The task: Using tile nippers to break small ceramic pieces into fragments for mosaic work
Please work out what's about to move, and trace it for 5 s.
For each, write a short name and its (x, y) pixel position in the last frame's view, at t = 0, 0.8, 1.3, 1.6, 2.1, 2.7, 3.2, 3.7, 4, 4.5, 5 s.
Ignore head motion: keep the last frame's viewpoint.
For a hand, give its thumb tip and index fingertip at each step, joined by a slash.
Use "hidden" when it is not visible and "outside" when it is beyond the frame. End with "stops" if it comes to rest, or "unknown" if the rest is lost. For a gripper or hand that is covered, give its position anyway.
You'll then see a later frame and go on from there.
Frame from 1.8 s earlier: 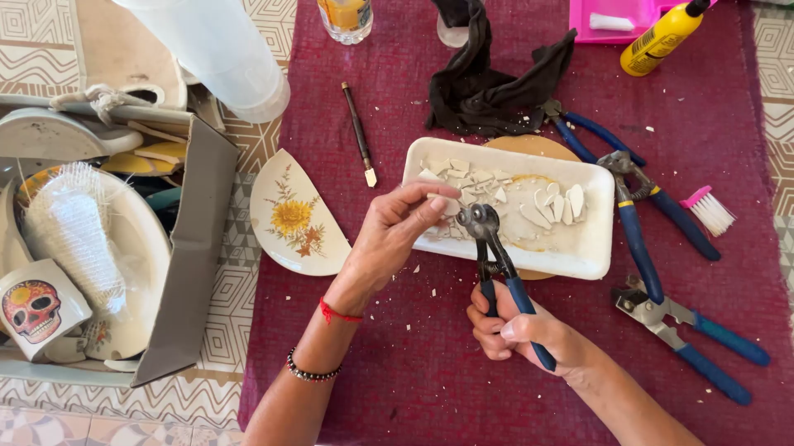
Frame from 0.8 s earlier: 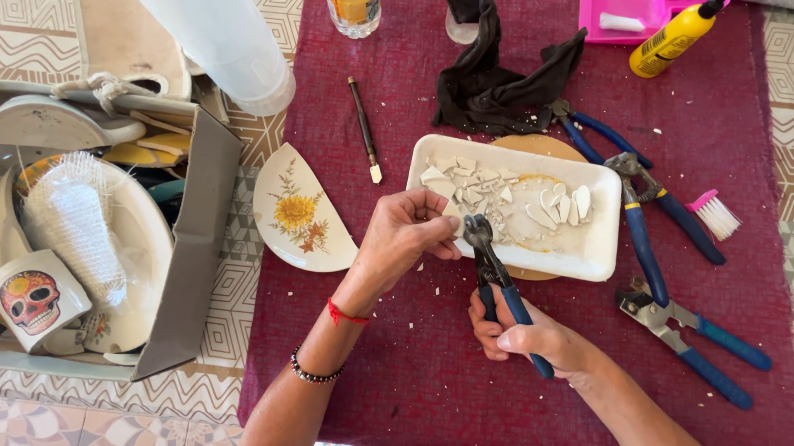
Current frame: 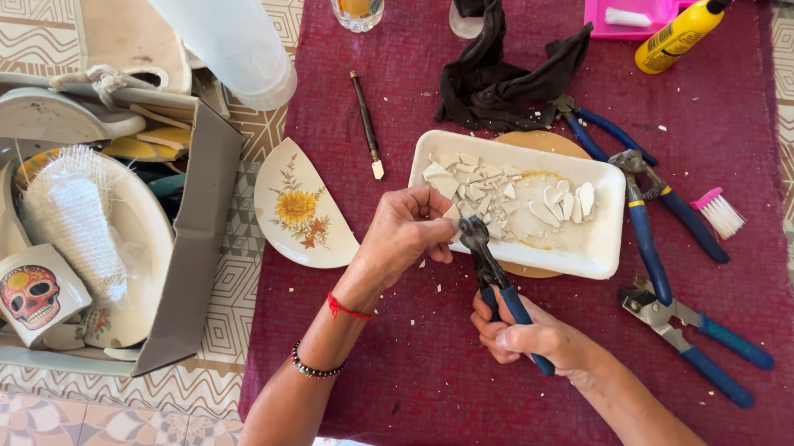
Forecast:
blue-handled wheeled tile nippers: (490, 269) (494, 263) (495, 262) (494, 264) (492, 263) (497, 259) (496, 261) (494, 263) (491, 264) (510, 253) (514, 254)
left hand: (454, 229)/(452, 222) (462, 227)/(472, 211) (459, 229)/(472, 213) (459, 229)/(470, 212) (459, 229)/(469, 214) (461, 232)/(467, 196) (467, 230)/(470, 214) (465, 233)/(469, 215) (464, 235)/(469, 216) (470, 218)/(480, 196) (442, 193)/(448, 183)
right hand: (500, 344)/(488, 321) (502, 338)/(482, 318) (501, 336)/(486, 317) (502, 339)/(481, 318) (494, 336)/(486, 318) (504, 336)/(489, 317) (501, 337)/(480, 314) (495, 335)/(481, 318) (484, 334)/(484, 321) (508, 322)/(499, 305) (511, 327)/(499, 304)

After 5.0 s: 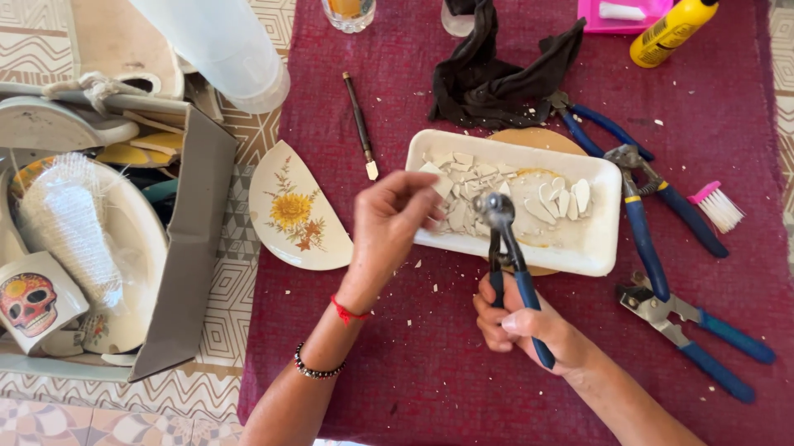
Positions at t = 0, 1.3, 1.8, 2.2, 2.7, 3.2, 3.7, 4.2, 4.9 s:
blue-handled wheeled tile nippers: (506, 253) (514, 246) (509, 245) (504, 248) (499, 248) (492, 255) stops
small white ceramic shard: hidden hidden (443, 201) (445, 200) (458, 208) (454, 211) stops
left hand: (433, 193)/(438, 183) (451, 218)/(446, 211) (455, 208)/(452, 192) (456, 206)/(457, 176) (464, 213)/(458, 205) (461, 214)/(455, 208) stops

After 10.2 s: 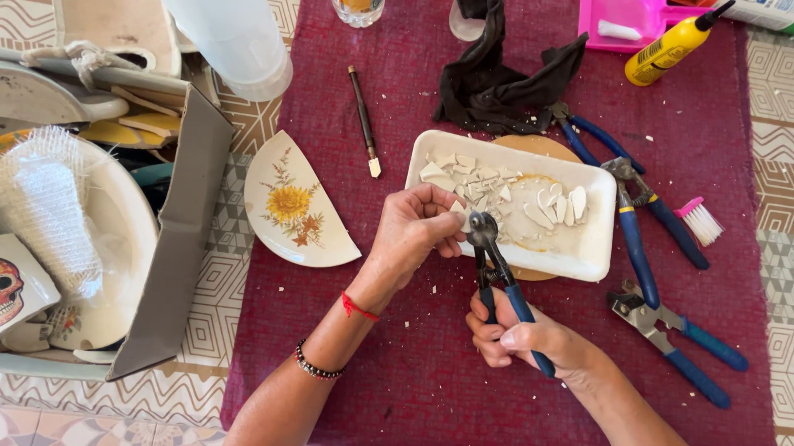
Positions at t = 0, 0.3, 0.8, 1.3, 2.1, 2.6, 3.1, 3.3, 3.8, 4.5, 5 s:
blue-handled wheeled tile nippers: (494, 264) (492, 264) (494, 264) (492, 265) (493, 264) (493, 266) (492, 267) (490, 268) (491, 268) (501, 263) (516, 254)
left hand: (461, 217)/(463, 211) (461, 220)/(462, 213) (461, 221)/(466, 212) (462, 221)/(466, 213) (461, 225)/(467, 214) (463, 227)/(470, 217) (463, 229)/(469, 219) (463, 229)/(468, 220) (462, 230)/(468, 220) (461, 224)/(478, 202) (468, 208)/(464, 210)
right hand: (501, 342)/(486, 322) (497, 339)/(485, 322) (505, 342)/(489, 324) (499, 340)/(487, 324) (503, 340)/(490, 324) (504, 344)/(483, 322) (498, 342)/(484, 324) (493, 346)/(479, 325) (498, 343)/(483, 327) (504, 337)/(483, 316) (517, 326)/(495, 307)

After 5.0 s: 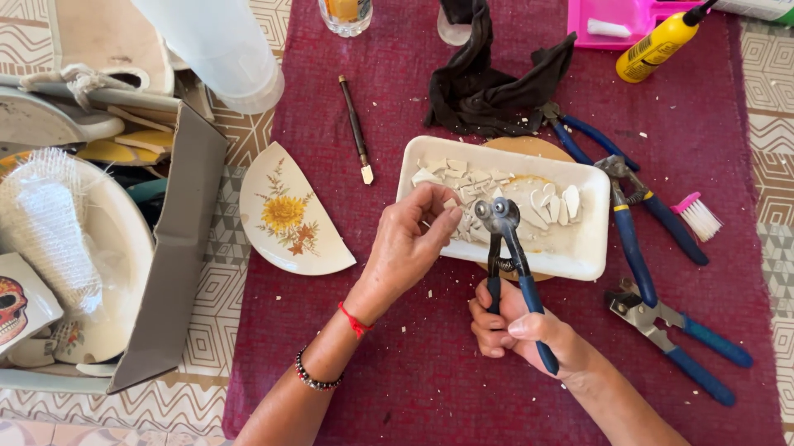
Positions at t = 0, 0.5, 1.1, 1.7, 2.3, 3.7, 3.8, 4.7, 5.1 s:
blue-handled wheeled tile nippers: (507, 255) (509, 258) (508, 257) (498, 261) (491, 264) stops
small white ceramic shard: (450, 204) (449, 200) (444, 206) (460, 218) (458, 220) stops
left hand: (458, 211)/(454, 213) (450, 211)/(450, 185) (459, 213)/(460, 207) (462, 216)/(464, 213) (461, 217)/(461, 215) (456, 216)/(457, 214) stops
right hand: (509, 327)/(489, 308) (508, 330)/(487, 309) (507, 329)/(488, 306) (500, 337)/(479, 314) (493, 337)/(478, 317) stops

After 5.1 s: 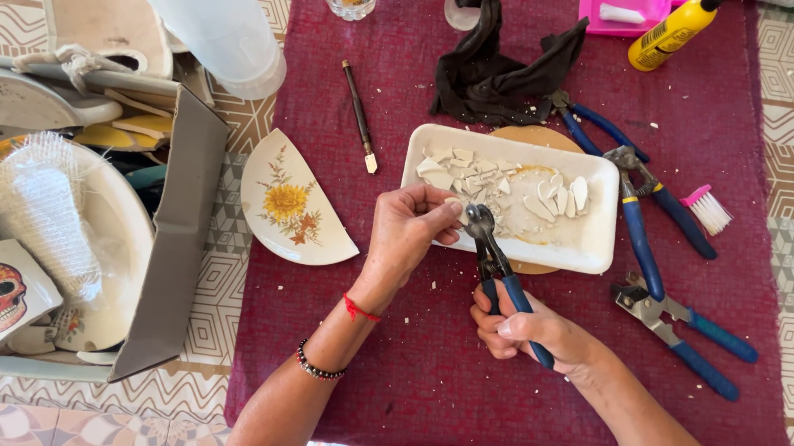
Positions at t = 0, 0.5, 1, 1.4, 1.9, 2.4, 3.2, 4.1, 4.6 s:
left hand: (460, 204)/(459, 204) (459, 205)/(456, 206) (457, 198)/(456, 203) (460, 198)/(455, 201) (460, 199)/(456, 203) (457, 199)/(453, 202) (454, 202)/(446, 188) (461, 218)/(463, 215) (464, 207)/(470, 197)
right hand: (500, 329)/(487, 313) (501, 325)/(496, 311) (508, 329)/(485, 311) (509, 332)/(484, 311) (507, 332)/(485, 312) (496, 325)/(494, 313) (511, 325)/(490, 303) (506, 333)/(490, 316) (515, 321)/(498, 305)

